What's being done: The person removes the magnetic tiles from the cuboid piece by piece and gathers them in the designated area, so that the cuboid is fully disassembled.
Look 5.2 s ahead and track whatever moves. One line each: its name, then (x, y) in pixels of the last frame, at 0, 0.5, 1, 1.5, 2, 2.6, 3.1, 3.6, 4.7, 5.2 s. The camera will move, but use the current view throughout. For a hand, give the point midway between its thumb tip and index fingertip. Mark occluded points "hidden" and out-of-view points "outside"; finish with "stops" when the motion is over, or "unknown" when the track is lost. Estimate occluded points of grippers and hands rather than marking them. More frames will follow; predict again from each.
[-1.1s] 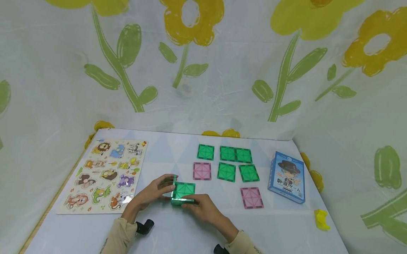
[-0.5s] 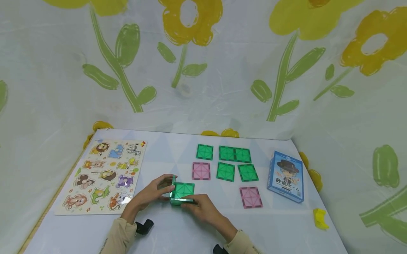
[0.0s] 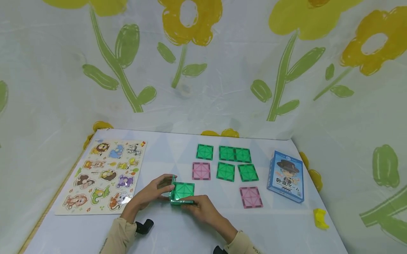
green square magnetic tile: (182, 202) (183, 205) (188, 207) (190, 209) (214, 198) (229, 186) (229, 187) (227, 190) (227, 194) (227, 195)
left hand: (173, 183) (173, 182) (174, 182) (174, 183) (173, 183) (174, 183) (174, 184) (174, 183) (170, 192) (169, 197)
right hand: (178, 206) (179, 208) (184, 210) (186, 212) (211, 195) (227, 186) (226, 188) (225, 194) (222, 198) (207, 198)

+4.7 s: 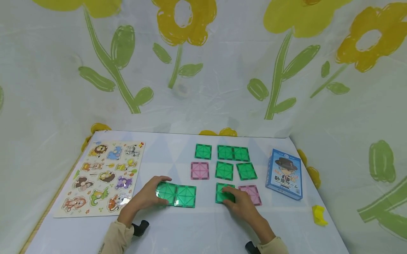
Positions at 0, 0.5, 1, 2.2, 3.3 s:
green square magnetic tile: (166, 193) (168, 194) (176, 195) (176, 214) (196, 227)
green square magnetic tile: (185, 196) (186, 196) (195, 197) stops
left hand: (168, 193) (168, 197) (176, 198) (177, 218) (198, 231)
right hand: (221, 197) (205, 197) (194, 203) (198, 201) (198, 200)

